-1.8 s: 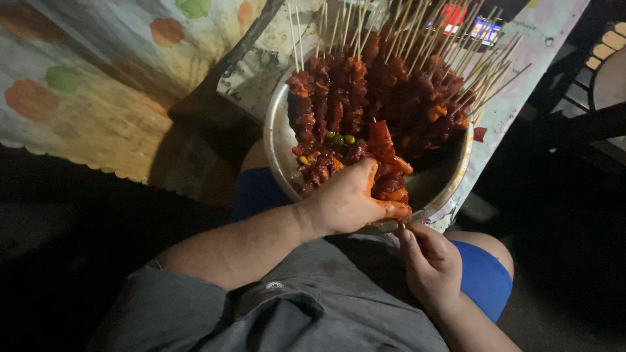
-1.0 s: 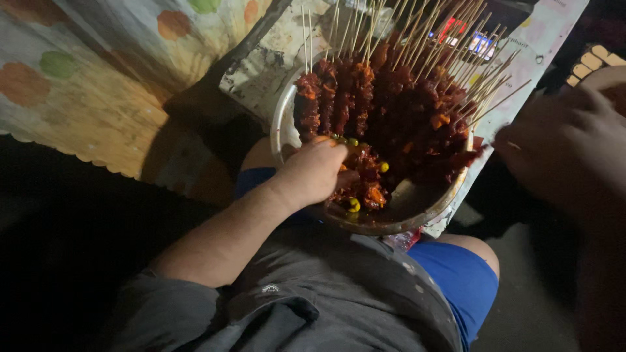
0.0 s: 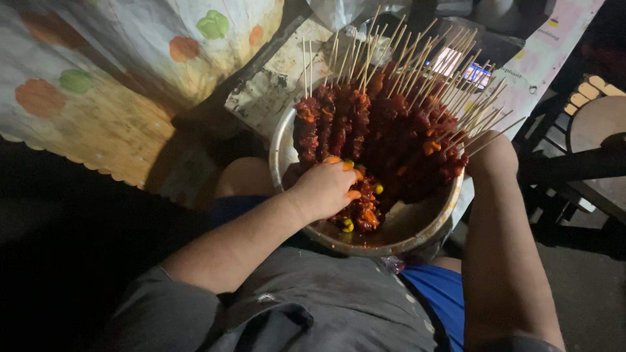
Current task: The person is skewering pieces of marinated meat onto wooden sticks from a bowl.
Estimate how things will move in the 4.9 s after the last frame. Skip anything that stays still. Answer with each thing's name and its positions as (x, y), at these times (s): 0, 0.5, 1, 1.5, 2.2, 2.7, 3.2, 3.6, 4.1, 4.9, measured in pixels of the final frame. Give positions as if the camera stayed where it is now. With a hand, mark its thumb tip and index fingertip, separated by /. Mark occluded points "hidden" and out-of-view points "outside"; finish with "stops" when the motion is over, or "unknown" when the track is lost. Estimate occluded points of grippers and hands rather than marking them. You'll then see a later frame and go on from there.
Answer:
thin wooden skewer: hidden hidden hidden (493, 241) (444, 220) (438, 206) (439, 216) (423, 205) (436, 209) (434, 213)
small yellow-green citrus fruit: (378, 189) (378, 189) (378, 189) (378, 189) (378, 189) (378, 189) (363, 192) (342, 179) (309, 157) (309, 157)
left hand: (357, 196)/(352, 184) (358, 194)/(357, 177) (361, 191)/(360, 173) (343, 158)/(339, 136) (352, 202)/(363, 198) (355, 185)/(355, 186) (357, 200)/(359, 186) (305, 155)/(312, 151) (327, 191)/(333, 188) (354, 185)/(346, 185)
right hand: (467, 138)/(473, 151) (481, 131)/(477, 149) (545, 113)/(539, 117) (555, 225)/(546, 204) (436, 259)/(426, 241) (434, 261)/(424, 244) (439, 273)/(427, 259) (425, 263)/(416, 250) (435, 268)/(428, 257) (434, 268)/(427, 257)

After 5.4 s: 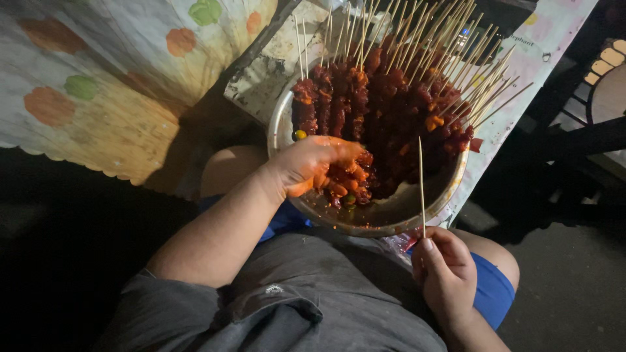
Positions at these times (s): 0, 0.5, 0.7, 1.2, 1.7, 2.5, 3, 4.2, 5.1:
thin wooden skewer: (422, 188) (420, 186) (418, 187) (419, 185) (397, 192) (385, 189) (387, 188) (385, 193) (390, 188)
dark red meat chunk: hidden hidden hidden hidden hidden hidden hidden (374, 166) (389, 161)
orange fatty meat chunk: hidden hidden (345, 127) (357, 142) (358, 123) (362, 132) (369, 141) (367, 150) hidden
left hand: (352, 152)/(363, 157) (354, 149)/(360, 143) (353, 147)/(357, 122) (355, 153)/(367, 143) (362, 127)/(379, 130) (376, 145)/(381, 148) (385, 153)/(387, 156) (371, 154)/(381, 155) (382, 143)/(396, 153)
right hand: (429, 243)/(420, 232) (428, 240)/(420, 230) (427, 239)/(419, 230) (424, 235)/(414, 226) (409, 242)/(406, 233) (404, 247)/(397, 247) (403, 242)/(407, 235) (401, 249)/(400, 240) (399, 244)/(398, 235)

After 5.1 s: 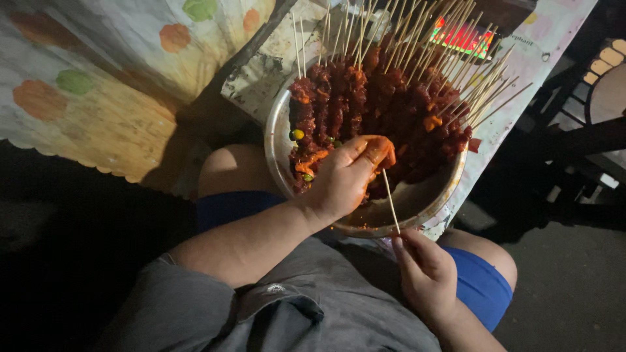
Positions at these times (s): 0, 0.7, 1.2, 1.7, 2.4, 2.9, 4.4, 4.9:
thin wooden skewer: (388, 188) (384, 186) (384, 186) (392, 175) (385, 188) (390, 186) (402, 189) (389, 188)
dark red meat chunk: (387, 160) (386, 163) (377, 158) (394, 176) (379, 161) (385, 162) (401, 168) (384, 172)
orange fatty meat chunk: hidden hidden hidden hidden (371, 141) (378, 140) (397, 151) (383, 151)
left hand: (381, 142)/(394, 153) (380, 151)/(391, 166) (370, 168)/(373, 159) (391, 184)/(396, 178) (372, 155)/(378, 145) (362, 134)/(382, 118) (375, 136)/(403, 148) (370, 128)/(398, 139)

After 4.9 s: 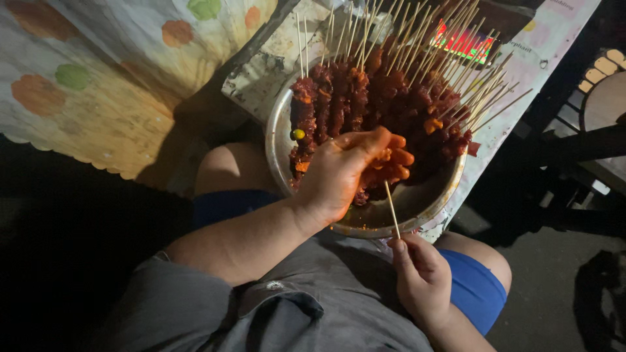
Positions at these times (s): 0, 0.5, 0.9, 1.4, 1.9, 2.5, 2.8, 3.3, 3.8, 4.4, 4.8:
thin wooden skewer: (388, 191) (388, 194) (383, 194) (371, 191) (372, 187) (373, 184) (372, 183) (385, 168) (399, 167) (407, 176) (402, 178)
dark red meat chunk: (385, 174) hidden hidden hidden hidden (371, 168) (378, 173) (389, 180) (402, 188) (410, 194) (407, 196)
orange fatty meat chunk: (385, 154) (383, 153) (381, 153) (378, 153) (377, 149) (376, 146) (376, 144) (396, 173) (402, 173) (406, 182) (402, 184)
left hand: (374, 130)/(401, 142) (377, 140)/(398, 162) (376, 148)/(397, 163) (364, 143)/(384, 164) (371, 138)/(386, 170) (359, 123)/(385, 130) (362, 133)/(384, 145) (391, 154)/(405, 177) (402, 180)/(407, 174) (361, 168)/(360, 160) (351, 194)/(352, 195)
right hand: (397, 245)/(392, 243) (397, 245)/(393, 244) (394, 247)/(387, 247) (385, 245)/(375, 245) (391, 245)/(383, 244) (382, 236)/(378, 232) (378, 240)/(378, 233) (392, 231)/(386, 227) (406, 227)/(399, 225) (413, 234)/(407, 229) (411, 236)/(404, 229)

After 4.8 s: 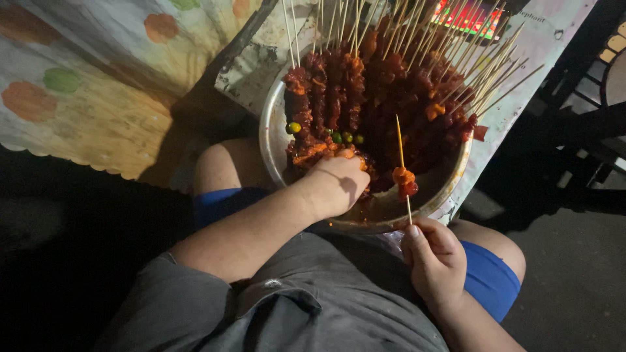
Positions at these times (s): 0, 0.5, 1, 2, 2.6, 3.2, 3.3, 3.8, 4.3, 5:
thin wooden skewer: (403, 169) (404, 168) (405, 170) (403, 169) (407, 170) (382, 179) (381, 180) (376, 179) (378, 180) (376, 185)
dark red meat chunk: (408, 189) (409, 187) (410, 190) (408, 187) (412, 187) (391, 194) (389, 195) (387, 197) (389, 198) (389, 202)
orange fatty meat chunk: (403, 176) (404, 174) (405, 177) (403, 175) (407, 175) (385, 184) (384, 185) (381, 187) stops
dark red meat strip: hidden hidden hidden hidden (367, 142) (350, 128) (349, 127) (335, 117) (345, 128) (351, 148)
left hand: (350, 188)/(351, 188) (348, 185)/(349, 179) (351, 178)/(348, 177) (349, 190)/(346, 187) (361, 150)/(370, 138) (356, 135)/(362, 125) (355, 135)/(362, 124) (342, 115)/(353, 109) (350, 128)/(359, 119) (349, 131)/(362, 132)
right hand: (413, 230)/(406, 223) (415, 230)/(408, 226) (416, 232)/(409, 225) (414, 229)/(408, 225) (417, 231)/(410, 225) (401, 234)/(394, 228) (400, 235)/(393, 230) (398, 236)/(391, 233) stops

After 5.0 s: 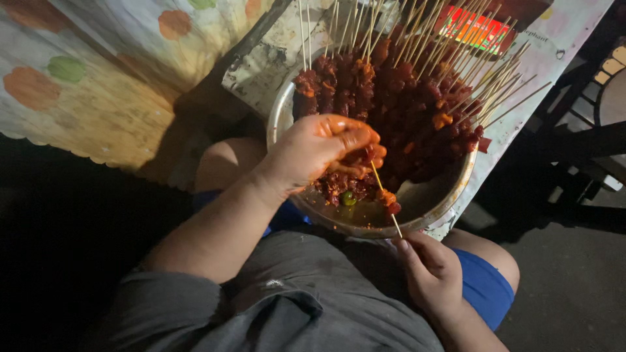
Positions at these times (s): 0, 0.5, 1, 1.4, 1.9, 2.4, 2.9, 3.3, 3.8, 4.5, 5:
thin wooden skewer: (381, 191) (384, 189) (383, 190) (386, 195) (388, 198) (390, 193) (408, 181) stops
dark red meat chunk: (393, 208) (395, 208) (396, 210) (398, 216) (398, 221) (398, 208) (413, 200) stops
orange fatty meat chunk: (387, 198) (389, 198) (390, 199) (393, 206) (394, 210) (394, 198) (410, 188) stops
dark red meat strip: (364, 153) (367, 153) (369, 155) (377, 168) (383, 182) (391, 186) (404, 169) stops
left hand: (364, 135)/(375, 137) (368, 134)/(372, 132) (364, 134)/(370, 136) (378, 156)/(381, 155) (395, 177)/(396, 177) (387, 171)/(392, 180) (341, 155)/(345, 149) (325, 193)/(330, 192) (333, 198)/(337, 194) (329, 183)/(339, 180) (337, 177)/(342, 172)
right hand: (402, 246)/(398, 237) (402, 244)/(399, 236) (402, 245)/(397, 240) (404, 249)/(401, 242) (405, 255)/(402, 248) (408, 248)/(401, 248) (417, 240)/(411, 232) stops

